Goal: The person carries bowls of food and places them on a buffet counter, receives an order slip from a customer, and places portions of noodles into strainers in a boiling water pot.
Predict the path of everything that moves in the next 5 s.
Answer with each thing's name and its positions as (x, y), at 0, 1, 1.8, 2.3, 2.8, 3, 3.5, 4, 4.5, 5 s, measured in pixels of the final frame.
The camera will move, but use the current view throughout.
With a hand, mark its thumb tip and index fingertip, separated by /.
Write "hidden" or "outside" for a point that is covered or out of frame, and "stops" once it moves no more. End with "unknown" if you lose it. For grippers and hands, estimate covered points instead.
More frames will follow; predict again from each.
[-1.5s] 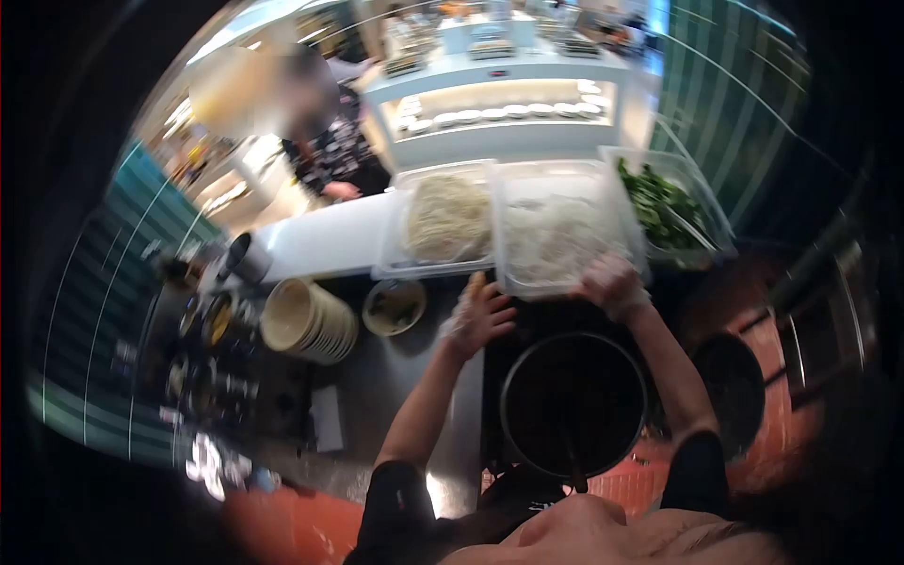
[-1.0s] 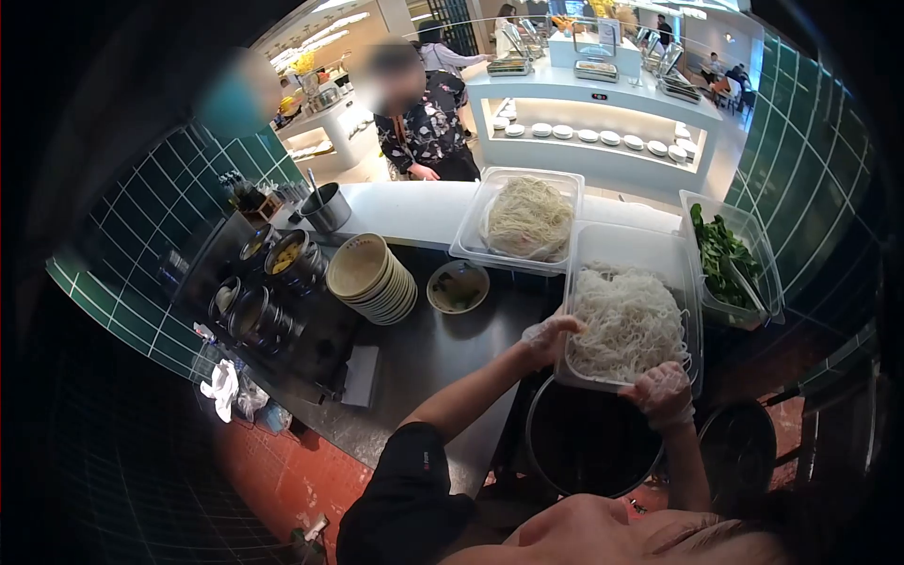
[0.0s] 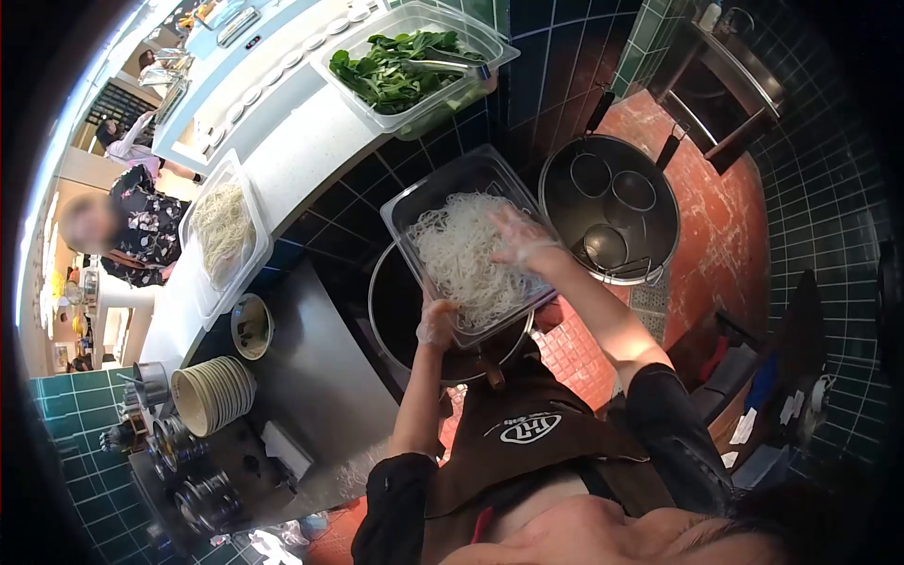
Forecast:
right hand: (501, 252)/(493, 214) (508, 256)/(516, 227) (479, 175)/(485, 157) (526, 243)/(526, 230) (489, 218)/(492, 197) (502, 228)/(494, 210) (456, 238)/(450, 220) (496, 181)/(489, 184) (494, 260)/(478, 225) (481, 190)/(465, 180)

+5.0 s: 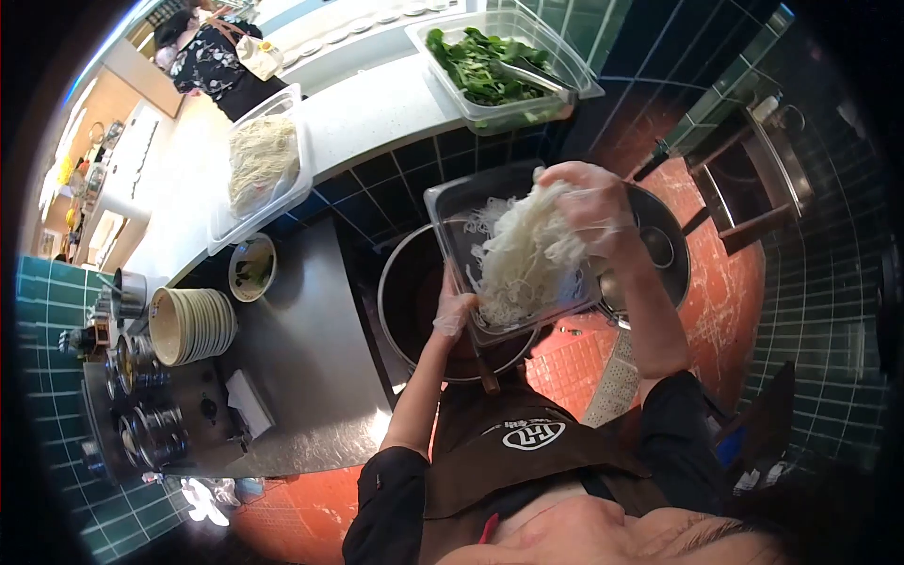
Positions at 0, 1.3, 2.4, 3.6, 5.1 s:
handful of white rice noodles: hidden (528, 254) (534, 252) (603, 170) (624, 220)
left hand: (477, 300)/(462, 251) (514, 272)/(498, 224) (512, 247)/(502, 219) (557, 257)/(528, 199) (501, 269)/(490, 263)
right hand: (561, 197)/(549, 183) (554, 238)/(536, 226) (560, 246)/(545, 244) (619, 135)/(605, 132) (625, 219)/(622, 213)

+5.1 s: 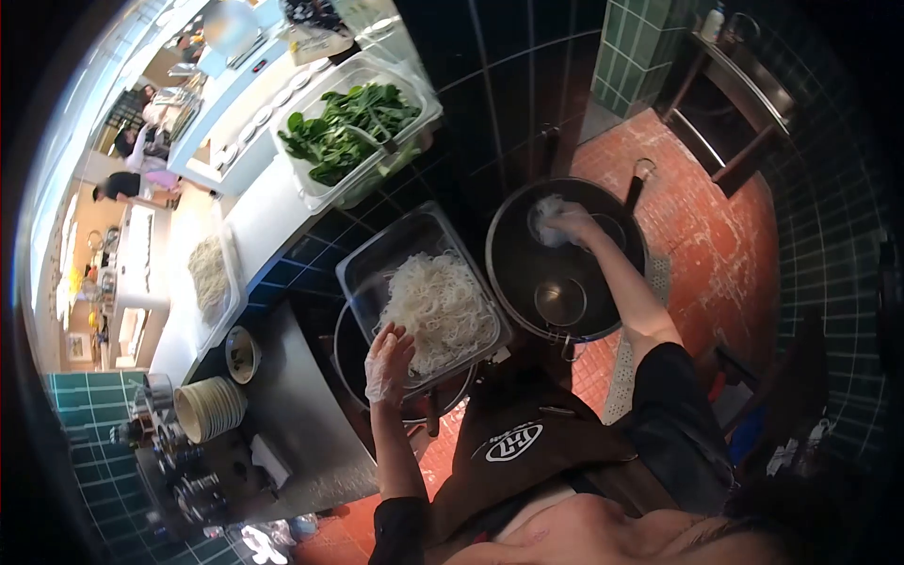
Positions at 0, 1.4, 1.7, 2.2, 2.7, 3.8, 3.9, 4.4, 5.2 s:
handful of white rice noodles: hidden (372, 295) (399, 287) (377, 290) (402, 262) (380, 287) (380, 280) (387, 197) (494, 151)
left hand: (388, 335)/(391, 325) (351, 305)/(342, 287) (389, 297)/(378, 271) (396, 334)/(380, 292) (409, 310)/(407, 295) (404, 318)/(371, 281) (407, 305)/(388, 275) (412, 314)/(405, 293) (413, 280)/(417, 279)
right hand: (548, 222)/(548, 214) (388, 288)/(384, 279) (407, 319)/(397, 309) (363, 296)/(357, 293) (388, 281)/(376, 266) (374, 304)/(362, 294) (355, 305)/(347, 295) (318, 239)/(312, 217) (483, 136)/(462, 104)

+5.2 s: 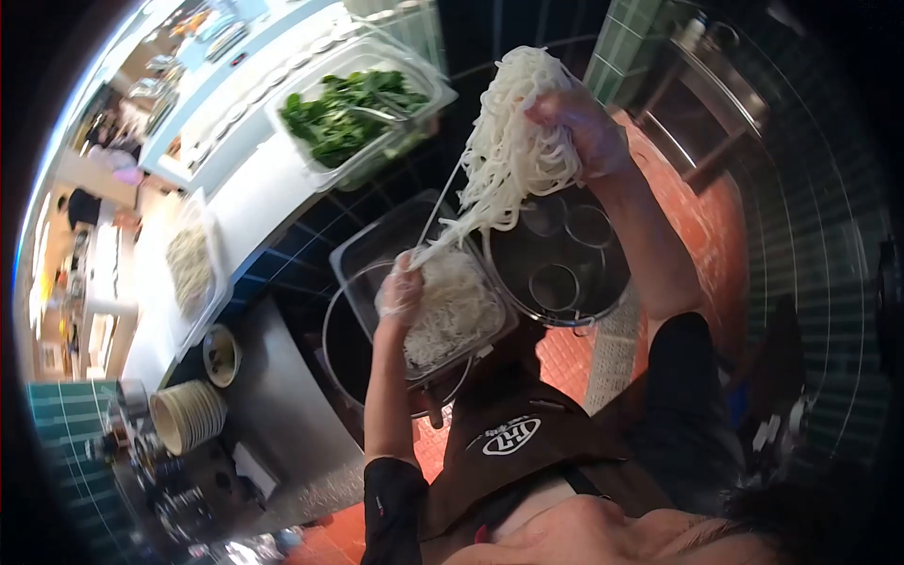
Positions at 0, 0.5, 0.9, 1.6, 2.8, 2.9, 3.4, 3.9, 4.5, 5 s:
clear tub of white rice noodles: (424, 287) (424, 287) (424, 287) (417, 292) (404, 316) (376, 328) (264, 224) (257, 199) (255, 189) (255, 189)
handful of white rice noodles: (517, 134) (637, 169) (587, 233) (587, 230) hidden hidden hidden hidden hidden hidden
left hand: (415, 265)/(419, 265) (402, 275)/(403, 269) (422, 302)/(413, 278) (388, 334)/(361, 324) (387, 396)/(351, 355) (361, 414)/(320, 373) (225, 318)/(207, 285) (204, 288)/(202, 282) (134, 375)/(144, 352) (127, 350)/(143, 329)
right hand: (545, 110)/(517, 82) (638, 168)/(627, 148) (600, 233)/(601, 226) (589, 247)/(594, 244) (477, 313)/(474, 306) (452, 327)/(448, 320) (299, 295)/(276, 244) (274, 233)/(269, 236) (353, 281)/(337, 268) (440, 316)/(438, 285)

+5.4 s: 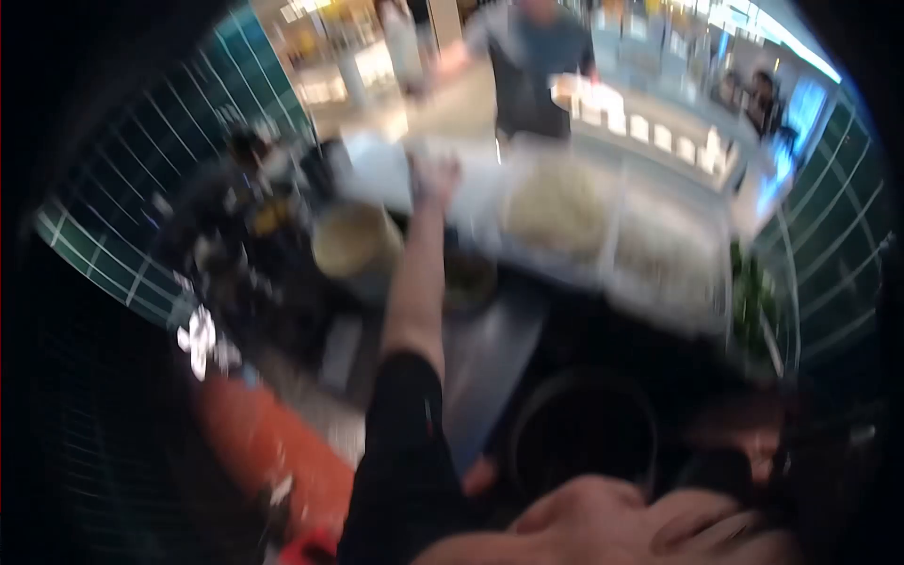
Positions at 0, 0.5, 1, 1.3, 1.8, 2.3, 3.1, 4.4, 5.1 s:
white paper order slip: (450, 89) (445, 142) (527, 250) (626, 508) outside outside hidden hidden hidden
black-handled noodle strainer: (717, 473) (717, 473) (717, 473) (717, 473) (717, 473) (717, 473) (717, 473) (721, 487) (695, 477)
black-handled noodle strainer: (719, 507) (719, 507) (719, 507) (719, 507) (719, 507) (719, 507) (719, 507) (733, 524) (700, 514)
left hand: (407, 156)/(436, 149) (424, 135)/(442, 132) (511, 271)/(519, 260) (603, 489)/(605, 487) outside outside (660, 532)/(662, 526) (750, 472)/(754, 460) (720, 469)/(725, 458)
right hand: (647, 479)/(666, 465) (645, 479)/(662, 465) (635, 473)/(649, 460) (649, 478)/(652, 471) outside outside unknown

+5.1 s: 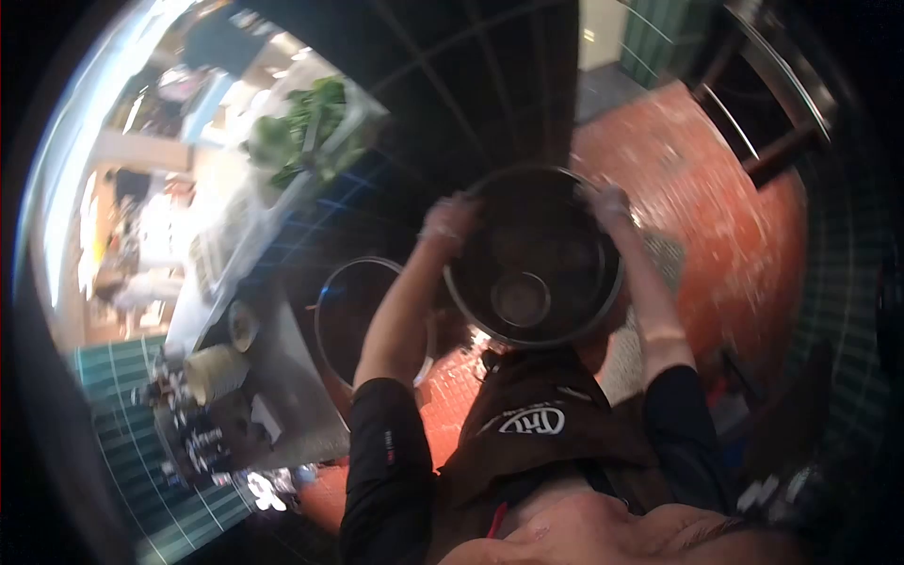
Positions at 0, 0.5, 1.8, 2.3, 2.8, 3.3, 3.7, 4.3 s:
clear tub of yellow noodles: (202, 274) (202, 274) (202, 274) (202, 274) (200, 280) (209, 328) (276, 381) (374, 307)
black-handled noodle strainer: (497, 243) (492, 254) (486, 260) hidden hidden hidden hidden hidden
black-handled noodle strainer: (568, 257) (559, 239) (531, 254) hidden hidden hidden hidden hidden
left hand: (479, 223)/(479, 206) (467, 228)/(471, 202) (355, 369)/(351, 358) (285, 348)/(283, 338) (202, 309)/(215, 295) (227, 353)/(232, 345) (305, 434)/(302, 427) (374, 357)/(372, 334)
right hand: (582, 191)/(587, 192) (552, 214)/(547, 200) (562, 285)/(557, 268) (468, 348)/(473, 338) (456, 385)/(461, 358) (453, 396)/(450, 369) (450, 371)/(456, 349) (357, 283)/(357, 253)

